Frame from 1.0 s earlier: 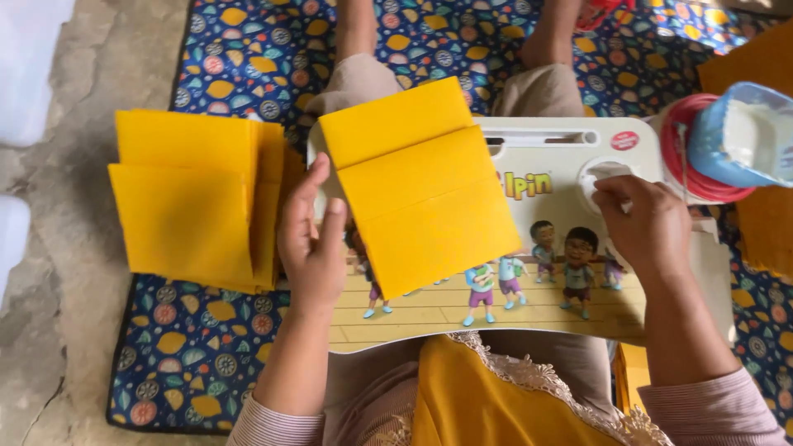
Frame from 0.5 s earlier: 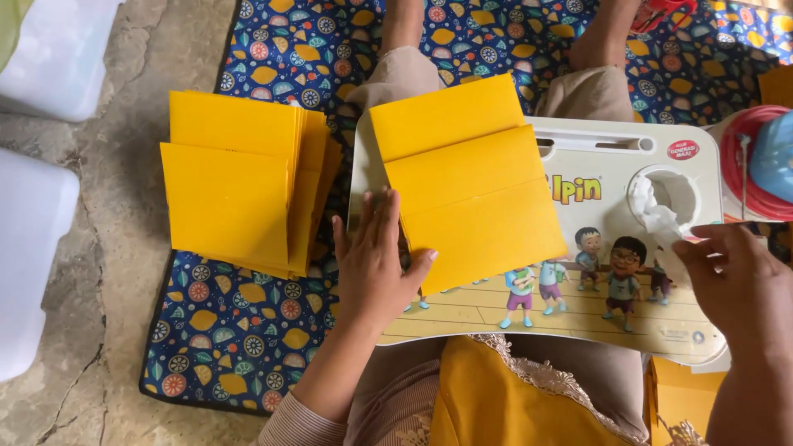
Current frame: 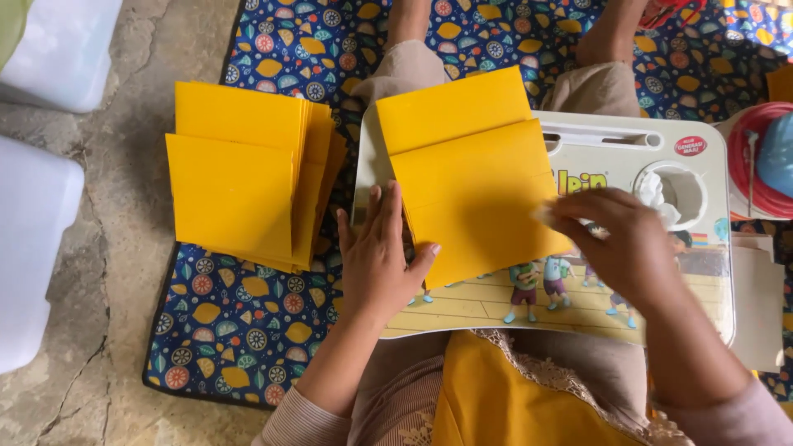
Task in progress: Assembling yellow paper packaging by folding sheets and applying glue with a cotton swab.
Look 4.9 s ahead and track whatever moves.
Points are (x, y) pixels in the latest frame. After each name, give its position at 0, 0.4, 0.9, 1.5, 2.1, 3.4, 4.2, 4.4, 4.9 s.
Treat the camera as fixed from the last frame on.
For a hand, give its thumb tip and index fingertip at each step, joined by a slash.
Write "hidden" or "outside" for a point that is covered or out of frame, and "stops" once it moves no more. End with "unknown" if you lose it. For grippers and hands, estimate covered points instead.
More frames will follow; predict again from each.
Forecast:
folded yellow paper bag: (472, 177) (467, 176) (469, 177) (471, 177) (473, 176) (478, 210) (233, 179) (233, 204) (241, 188)
small white tissue wad: (544, 214) (414, 219) (505, 189) (539, 227) hidden (658, 200) hidden hidden hidden
left hand: (434, 244)/(395, 186) (430, 254)/(390, 183) (434, 248)/(395, 187) (436, 248)/(397, 188) (447, 256)/(393, 183) (422, 243)/(394, 197) (220, 223)/(153, 171) (263, 213)/(225, 178) (281, 197)/(240, 170)
right hand: (557, 224)/(559, 212) (427, 225)/(424, 216) (519, 197)/(512, 193) (560, 232)/(548, 224) (423, 221)/(419, 221) (677, 206)/(668, 202) (351, 270)/(343, 204) (325, 270)/(314, 208) (383, 271)/(369, 234)

